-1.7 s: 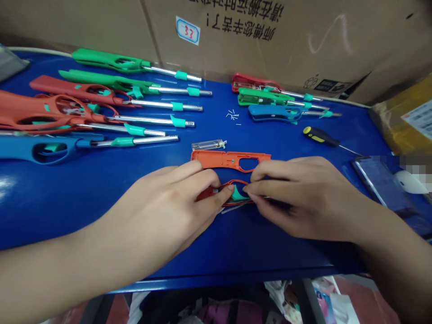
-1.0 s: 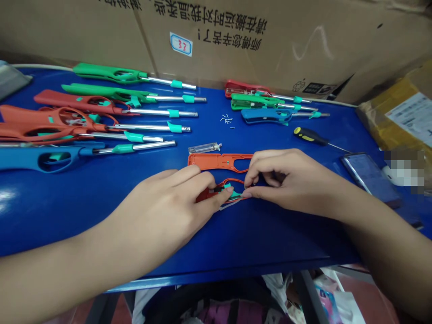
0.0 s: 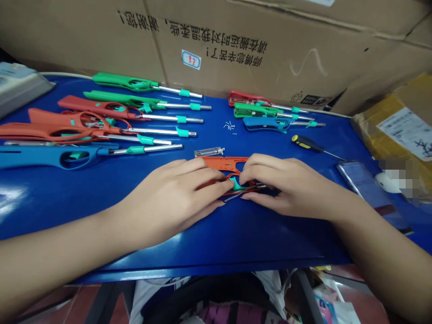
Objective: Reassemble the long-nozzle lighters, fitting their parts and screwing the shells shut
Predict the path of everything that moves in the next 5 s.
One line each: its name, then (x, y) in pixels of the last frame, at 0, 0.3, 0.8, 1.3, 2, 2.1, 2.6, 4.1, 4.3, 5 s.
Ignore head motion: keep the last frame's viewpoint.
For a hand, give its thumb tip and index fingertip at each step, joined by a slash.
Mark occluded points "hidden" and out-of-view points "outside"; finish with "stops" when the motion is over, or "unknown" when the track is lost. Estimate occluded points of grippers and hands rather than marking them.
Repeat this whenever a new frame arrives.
orange lighter body with green trigger and metal nozzle: (236, 186) (233, 186) (234, 185) (232, 184) (226, 185) (226, 184) (230, 183) stops
clear fuel tank: (209, 152) (209, 152) (209, 152) (209, 152) (208, 154) (208, 152) (225, 168) (223, 165) stops
left hand: (222, 200)/(231, 187) (218, 199)/(229, 191) (215, 199)/(231, 193) (222, 194)/(229, 183) (202, 157)/(201, 153) (200, 154)/(200, 152) (218, 168)/(212, 185) (217, 168)/(224, 163) stops
right hand: (248, 193)/(242, 189) (246, 191)/(245, 193) (250, 182)/(249, 184) (243, 183)/(240, 186) (242, 185)/(239, 188) (242, 185)/(239, 188) (244, 184)/(240, 187) (248, 175)/(244, 177) stops

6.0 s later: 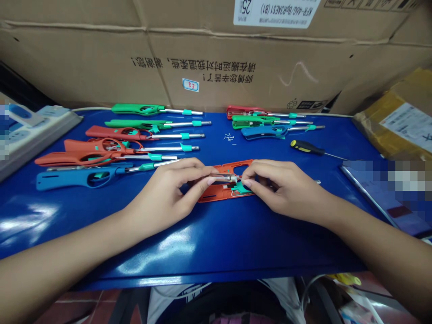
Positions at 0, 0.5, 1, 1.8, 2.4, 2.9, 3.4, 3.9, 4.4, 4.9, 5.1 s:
clear fuel tank: (222, 178) (222, 177) (223, 180) (221, 178) (222, 182) (222, 183) (220, 181) (219, 183) (215, 192) stops
left hand: (215, 180)/(225, 177) (216, 180)/(223, 175) (215, 183)/(225, 179) (219, 186)/(224, 175) (220, 186)/(226, 187) (222, 187)/(228, 188) (221, 185)/(227, 184) (217, 188)/(222, 187) (213, 194)/(213, 193) (211, 191)/(213, 189) (209, 190)/(213, 193)
right hand: (246, 182)/(245, 187) (244, 181)/(242, 183) (244, 181)/(241, 185) (243, 177)/(242, 181) (242, 176)/(242, 181) (241, 177)/(240, 184) (242, 179)/(240, 183) (241, 183)/(237, 184) (243, 189)/(233, 178) (241, 200)/(226, 194) (241, 212)/(221, 195)

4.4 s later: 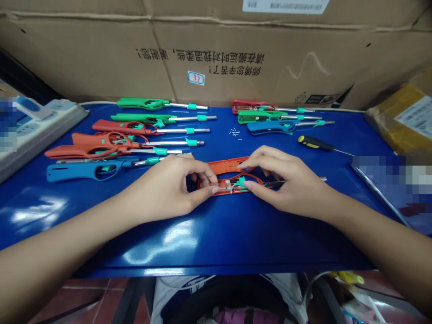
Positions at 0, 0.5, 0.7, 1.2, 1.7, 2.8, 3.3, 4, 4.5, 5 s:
orange lighter body with green trigger and metal nozzle: (234, 185) (232, 185) (232, 185) (236, 185) (239, 184) (244, 182) (243, 182) (242, 181) (238, 183) (238, 183)
orange lighter cover shell: (229, 166) (229, 166) (229, 166) (229, 166) (229, 166) (229, 166) (229, 166) (229, 166) (239, 163) (240, 152)
left hand: (218, 188)/(218, 187) (216, 186)/(218, 184) (214, 185)/(218, 188) (221, 190)/(232, 182) (224, 194)/(239, 185) (221, 195)/(240, 189) (220, 196)/(239, 189) (221, 195)/(241, 187) (216, 179)/(231, 172) (215, 169)/(225, 153)
right hand: (249, 184)/(239, 173) (247, 194)/(231, 189) (247, 207)/(227, 190) (250, 178)/(240, 166) (248, 176)/(241, 165) (263, 185)/(259, 191) (269, 181)/(269, 182) (260, 179)/(263, 178) (262, 166)/(255, 166) (257, 155)/(260, 157)

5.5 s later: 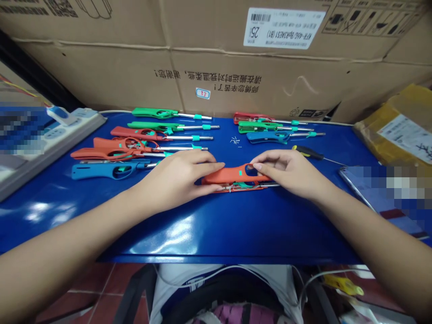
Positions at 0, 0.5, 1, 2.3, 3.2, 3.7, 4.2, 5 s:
orange lighter body with green trigger and metal nozzle: (236, 187) (235, 188) (234, 188) (235, 178) (238, 169) (232, 173) (231, 178) (234, 176)
orange lighter cover shell: (235, 175) (235, 183) (234, 184) (236, 174) (238, 166) (232, 170) (231, 175) (235, 173)
left hand: (219, 186)/(222, 171) (213, 192)/(217, 182) (215, 193)/(215, 185) (221, 183)/(220, 175) (218, 174)/(214, 170) (226, 167)/(211, 186) (230, 185)/(238, 176) (226, 183)/(232, 174)
right hand: (250, 167)/(249, 166) (246, 194)/(237, 178) (245, 192)/(235, 178) (249, 181)/(247, 177) (254, 173)/(253, 170) (248, 185)/(242, 164) (246, 183)/(236, 172) (251, 179)/(242, 170)

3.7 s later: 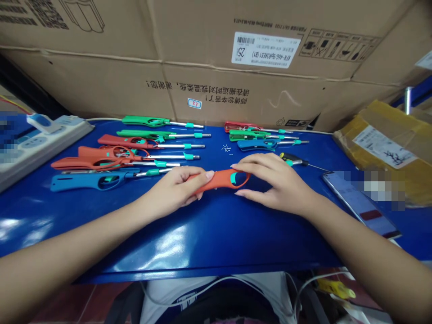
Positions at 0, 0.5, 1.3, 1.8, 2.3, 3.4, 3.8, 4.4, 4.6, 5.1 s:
orange lighter body with green trigger and metal nozzle: (223, 181) (222, 186) (226, 184) (226, 180) (231, 189) (232, 190) (235, 197) (240, 197) stops
orange lighter cover shell: (223, 178) (222, 183) (226, 181) (226, 178) (231, 187) (230, 188) (233, 194) (238, 195) (242, 197) (241, 198)
black and yellow screwdriver: (298, 161) (298, 161) (298, 161) (298, 161) (298, 161) (285, 155) (260, 139) (264, 136) (271, 131) (254, 161)
small silver screw: hidden hidden hidden hidden hidden hidden hidden (229, 153) (231, 160) (223, 192)
left hand: (217, 175)/(202, 195) (221, 194)/(229, 184) (217, 191)/(223, 182) (215, 185)/(219, 179) (214, 194)/(224, 176) (209, 198)/(216, 188) (213, 204)/(219, 192) (215, 207)/(225, 194) (221, 210)/(229, 196) (226, 208)/(228, 192)
right hand: (239, 192)/(233, 172) (237, 191)/(227, 180) (242, 187)/(233, 178) (243, 185)/(244, 186) (241, 194)/(236, 177) (286, 160)/(286, 159) (256, 143)/(262, 135) (267, 129)/(273, 128) (288, 115)/(287, 117) (273, 139)/(266, 145)

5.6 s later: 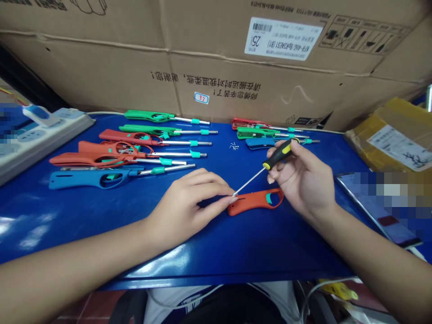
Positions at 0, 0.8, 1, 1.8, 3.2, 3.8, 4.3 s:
black and yellow screwdriver: (271, 162) (276, 160) (276, 160) (280, 161) (288, 176) (282, 179) (248, 168)
small silver screw: (234, 194) (232, 194) (232, 194) (229, 191) (240, 205) (238, 206) (232, 213)
left hand: (234, 201)/(238, 199) (231, 198)/(233, 198) (231, 198)/(232, 199) (228, 194)/(229, 196) (233, 216)/(242, 198) (234, 215)/(244, 198) (234, 215)/(241, 200)
right hand: (290, 139)/(279, 146) (295, 138)/(285, 144) (295, 139)/(285, 144) (296, 142)/(296, 148) (298, 175)/(298, 159) (290, 179)/(289, 164) (243, 176)/(227, 138)

